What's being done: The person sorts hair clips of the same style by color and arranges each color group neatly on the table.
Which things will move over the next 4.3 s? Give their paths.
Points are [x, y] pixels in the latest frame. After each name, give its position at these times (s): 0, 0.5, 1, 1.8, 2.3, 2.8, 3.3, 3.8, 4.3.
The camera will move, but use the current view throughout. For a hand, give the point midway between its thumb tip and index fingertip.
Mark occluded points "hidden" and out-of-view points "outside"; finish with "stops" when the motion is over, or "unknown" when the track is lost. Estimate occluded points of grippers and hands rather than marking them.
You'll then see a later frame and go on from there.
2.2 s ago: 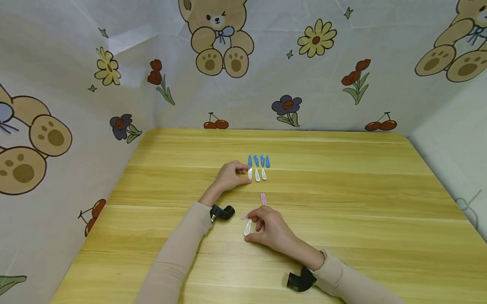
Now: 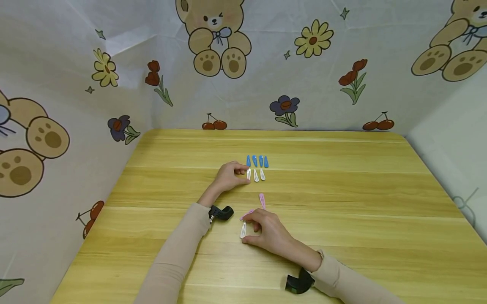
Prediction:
white snap hair clip: [243, 231] [243, 230] [244, 230] [267, 181] [268, 171] [267, 174] stops
right hand: [245, 232] [245, 233] [246, 234] [271, 183] [272, 172] [270, 175] [271, 176] [272, 177] [272, 190]

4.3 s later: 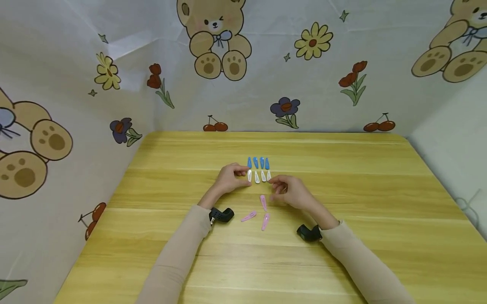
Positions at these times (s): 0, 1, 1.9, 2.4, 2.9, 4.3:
pink snap hair clip: [249, 217] [250, 215] [248, 216] [248, 212] [249, 192] [249, 194]
pink snap hair clip: [263, 202] [263, 201] [263, 202] [263, 201] [258, 191] [256, 194]
left hand: [254, 176] [254, 216] [254, 219] [253, 214] [254, 193] [254, 195]
right hand: [272, 191] [267, 201] [265, 205] [265, 203] [260, 194] [258, 194]

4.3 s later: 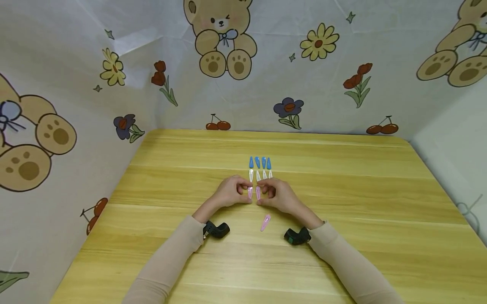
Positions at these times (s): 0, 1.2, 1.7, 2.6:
right hand: [260, 194] [268, 227] [267, 229] [267, 218]

